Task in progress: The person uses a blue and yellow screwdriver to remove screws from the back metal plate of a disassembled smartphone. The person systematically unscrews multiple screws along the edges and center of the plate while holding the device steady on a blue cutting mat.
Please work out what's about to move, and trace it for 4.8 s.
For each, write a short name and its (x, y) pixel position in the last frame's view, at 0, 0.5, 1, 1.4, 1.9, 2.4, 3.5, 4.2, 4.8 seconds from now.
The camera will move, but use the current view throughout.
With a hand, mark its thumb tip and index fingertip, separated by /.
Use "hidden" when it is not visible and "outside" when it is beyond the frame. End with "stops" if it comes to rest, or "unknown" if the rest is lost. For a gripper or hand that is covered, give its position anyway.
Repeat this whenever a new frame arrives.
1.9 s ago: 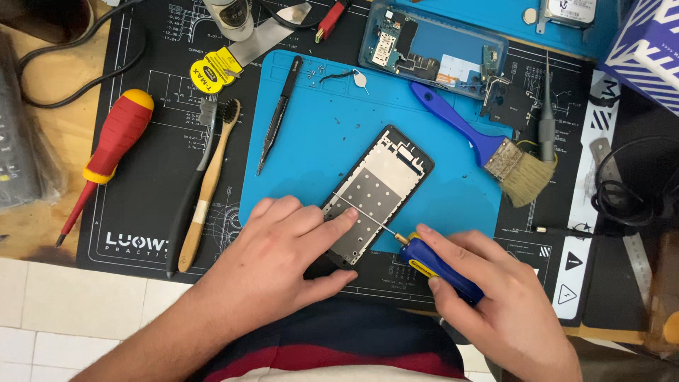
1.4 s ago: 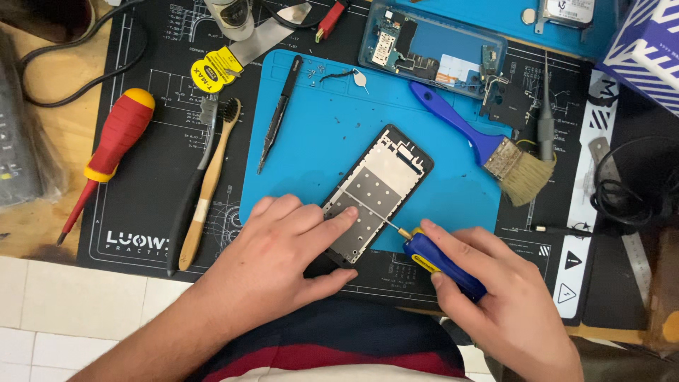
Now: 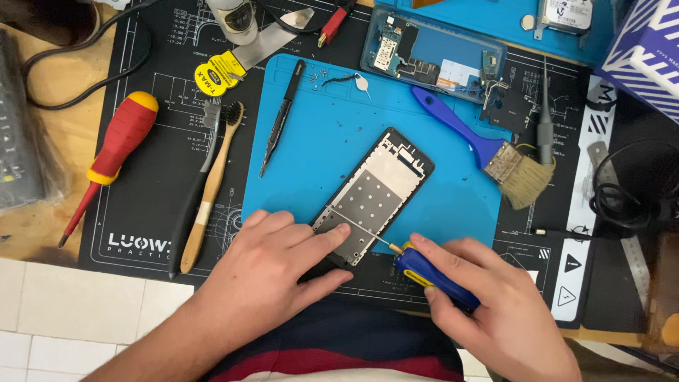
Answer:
blue and yellow screwdriver: (422, 271) (424, 268) (425, 266) (424, 267) (423, 268) (424, 269) (475, 271) (465, 277) (455, 271)
smartphone frame with metal plate: (370, 198) (370, 198) (370, 198) (370, 198) (370, 198) (370, 198) (363, 181) (358, 176) (353, 173)
left hand: (347, 277)/(345, 232) (347, 277)/(345, 232) (348, 277)/(344, 232) (348, 276)/(344, 232) (348, 276)/(344, 232) (347, 276)/(345, 232) (326, 229)/(335, 176) (329, 230)/(324, 163) (334, 231)/(310, 169)
right hand: (434, 291)/(411, 238) (434, 287)/(412, 236) (434, 286)/(415, 237) (435, 288)/(413, 239) (434, 287)/(410, 237) (436, 287)/(411, 237) (483, 296)/(471, 243) (474, 303)/(460, 250) (464, 293)/(449, 240)

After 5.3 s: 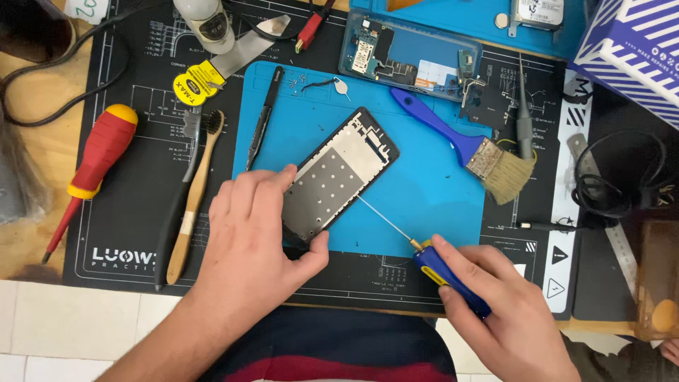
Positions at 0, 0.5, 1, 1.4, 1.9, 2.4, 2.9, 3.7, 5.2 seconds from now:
blue and yellow screwdriver: (438, 267) (439, 272) (437, 276) (453, 255) (461, 249) (463, 249) (462, 251) (461, 235) (456, 254)
right hand: (447, 292)/(434, 236) (449, 295)/(434, 243) (446, 299)/(430, 246) (458, 281)/(453, 231) (465, 274)/(458, 225) (469, 275)/(461, 225) (466, 276)/(460, 226) (464, 258)/(465, 209) (463, 279)/(454, 229)

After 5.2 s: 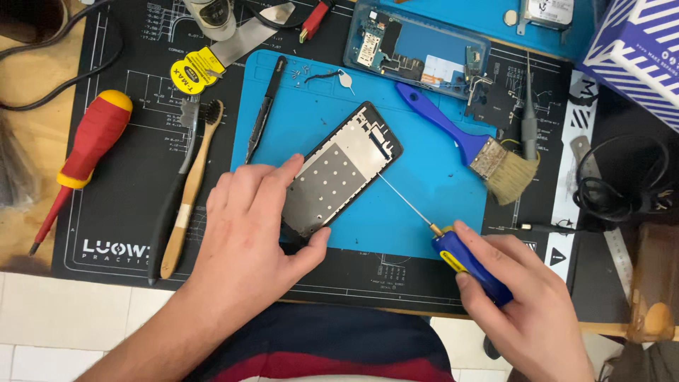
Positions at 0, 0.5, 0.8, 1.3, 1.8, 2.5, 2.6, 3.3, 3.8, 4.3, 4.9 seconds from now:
blue and yellow screwdriver: (457, 254) (451, 266) (447, 272) (436, 279) (422, 291) (412, 301) (418, 294) (433, 288) (397, 253) (381, 262) (423, 215)
smartphone frame with metal plate: (337, 171) (338, 171) (339, 173) (339, 177) (337, 173) (335, 172) (336, 172) (334, 173) (332, 177) (330, 178) (323, 178)
left hand: (324, 231)/(298, 158) (324, 232)/(300, 160) (323, 230)/(299, 160) (338, 249)/(301, 161) (300, 205)/(297, 161) (300, 207)/(296, 164) (300, 207)/(296, 164) (299, 206)/(298, 162) (298, 210)/(257, 135) (296, 211)/(258, 136) (290, 208)/(254, 137)
right hand: (464, 279)/(456, 228) (457, 289)/(449, 237) (453, 295)/(438, 243) (443, 300)/(429, 249) (430, 313)/(411, 261) (419, 322)/(399, 270) (423, 316)/(406, 263) (441, 309)/(423, 257) (404, 277)/(392, 220) (388, 288)/(372, 230) (427, 242)/(427, 184)

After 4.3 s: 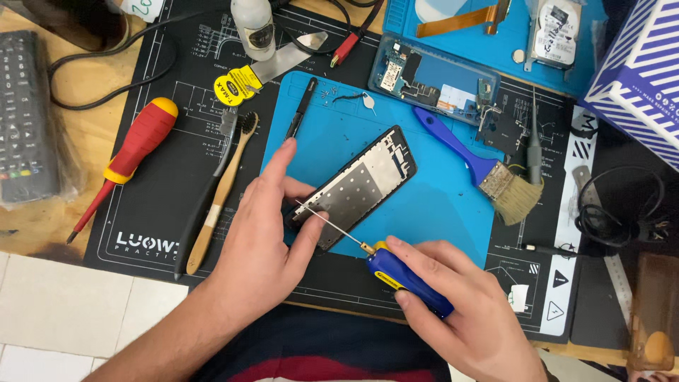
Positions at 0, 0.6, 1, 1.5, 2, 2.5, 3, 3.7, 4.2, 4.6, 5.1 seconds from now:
blue and yellow screwdriver: (396, 271) (437, 228) (455, 232) (438, 232) (437, 250) (441, 236) (432, 240) (425, 222) (386, 252) (377, 256) (464, 263)
smartphone frame with metal plate: (353, 189) (347, 189) (342, 187) (345, 194) (347, 200) (348, 193) (343, 190) (341, 186) (339, 184) (336, 182) (342, 175)
left hand: (319, 218)/(291, 147) (315, 214)/(289, 147) (304, 211)/(307, 180) (308, 221)/(309, 182) (318, 225)/(320, 206) (316, 216)/(319, 195) (311, 211)/(305, 196) (310, 210)/(294, 172) (321, 217)/(271, 139) (308, 227)/(274, 138) (318, 216)/(305, 155)
right hand: (401, 295)/(389, 240) (440, 254)/(441, 200) (454, 258)/(466, 204) (443, 258)/(447, 212) (438, 274)/(445, 222) (441, 261)/(445, 212) (433, 266)/(435, 211) (426, 249)/(432, 195) (391, 278)/(385, 220) (382, 281)/(373, 221) (468, 290)/(469, 241)

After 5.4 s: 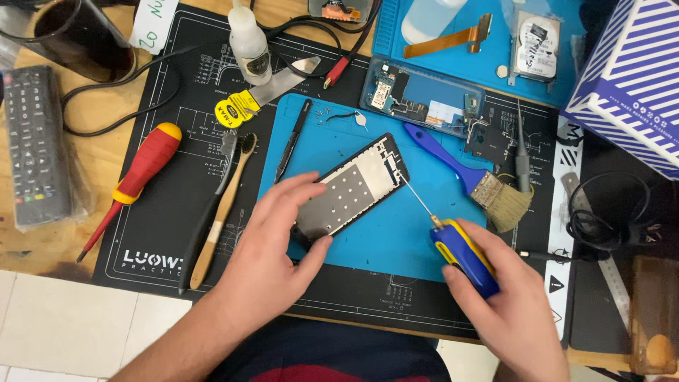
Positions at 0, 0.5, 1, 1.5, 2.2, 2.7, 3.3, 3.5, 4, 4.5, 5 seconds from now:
blue and yellow screwdriver: (454, 245) (420, 239) (398, 262) (413, 253) (418, 249) (419, 246) (418, 249) (414, 251) stops
smartphone frame with metal plate: (347, 191) (356, 201) stops
left hand: (326, 239)/(326, 190) (338, 257)/(323, 179) stops
right hand: (449, 271)/(456, 226) (423, 265)/(423, 208) (404, 287)/(395, 225) (418, 279)/(410, 216) (422, 275)/(416, 214) (423, 271)/(417, 210) (423, 274)/(415, 214) (418, 278)/(411, 217) stops

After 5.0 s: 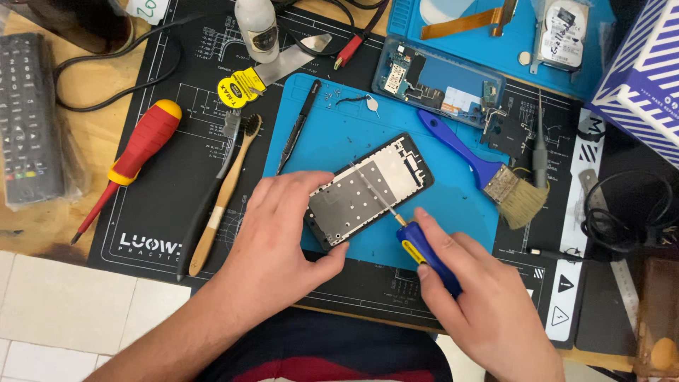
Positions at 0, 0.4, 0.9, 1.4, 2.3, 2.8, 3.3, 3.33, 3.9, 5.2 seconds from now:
blue and yellow screwdriver: (418, 245) (423, 242) (419, 245) (424, 243) (445, 228) (429, 241) (425, 244) (428, 242) (427, 243) (436, 238)
right hand: (422, 271)/(417, 208) (426, 268)/(420, 206) (424, 275)/(416, 212) (432, 275)/(423, 206) (444, 259)/(454, 195) (436, 265)/(430, 210) (433, 266)/(425, 213) (433, 266)/(426, 212) (433, 264)/(427, 212) (441, 262)/(436, 208)

